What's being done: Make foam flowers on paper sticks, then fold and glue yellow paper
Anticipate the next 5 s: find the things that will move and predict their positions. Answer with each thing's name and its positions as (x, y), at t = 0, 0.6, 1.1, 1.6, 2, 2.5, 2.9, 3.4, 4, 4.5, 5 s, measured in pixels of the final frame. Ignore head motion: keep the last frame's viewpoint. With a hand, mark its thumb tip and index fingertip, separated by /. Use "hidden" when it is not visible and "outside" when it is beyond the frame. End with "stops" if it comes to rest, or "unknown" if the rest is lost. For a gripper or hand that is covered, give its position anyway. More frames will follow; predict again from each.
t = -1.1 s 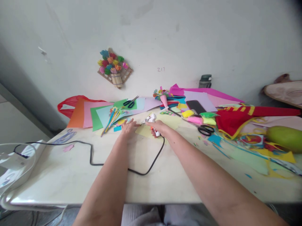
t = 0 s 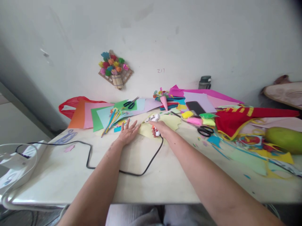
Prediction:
white hot glue gun with black cord: (155, 120) (155, 121) (157, 114) (156, 115) (156, 115) (156, 115) (158, 115) (158, 116) (162, 113) (159, 112) (156, 113)
left hand: (138, 130)/(140, 125) (137, 121)/(140, 122) (139, 121)/(142, 121) (140, 121)/(144, 120) (141, 122)/(145, 120) (144, 122)/(146, 120) (145, 123)/(145, 118) (139, 122)/(142, 118) (140, 116)/(140, 117) (145, 118)/(147, 117) (145, 117)/(147, 118)
right hand: (149, 122)/(151, 126) (148, 123)/(153, 128) (151, 116)/(155, 120) (151, 116)/(155, 122) (150, 117)/(155, 122) (151, 118)/(154, 122) (153, 117)/(155, 121) (153, 118)/(157, 124) (155, 115)/(157, 118) (153, 113)/(156, 119) (152, 114)/(155, 118)

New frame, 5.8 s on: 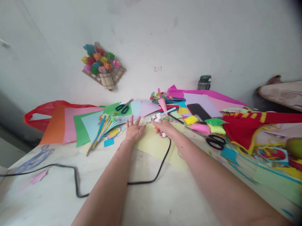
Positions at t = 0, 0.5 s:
left hand: (145, 126)/(145, 127) (142, 126)/(139, 121)

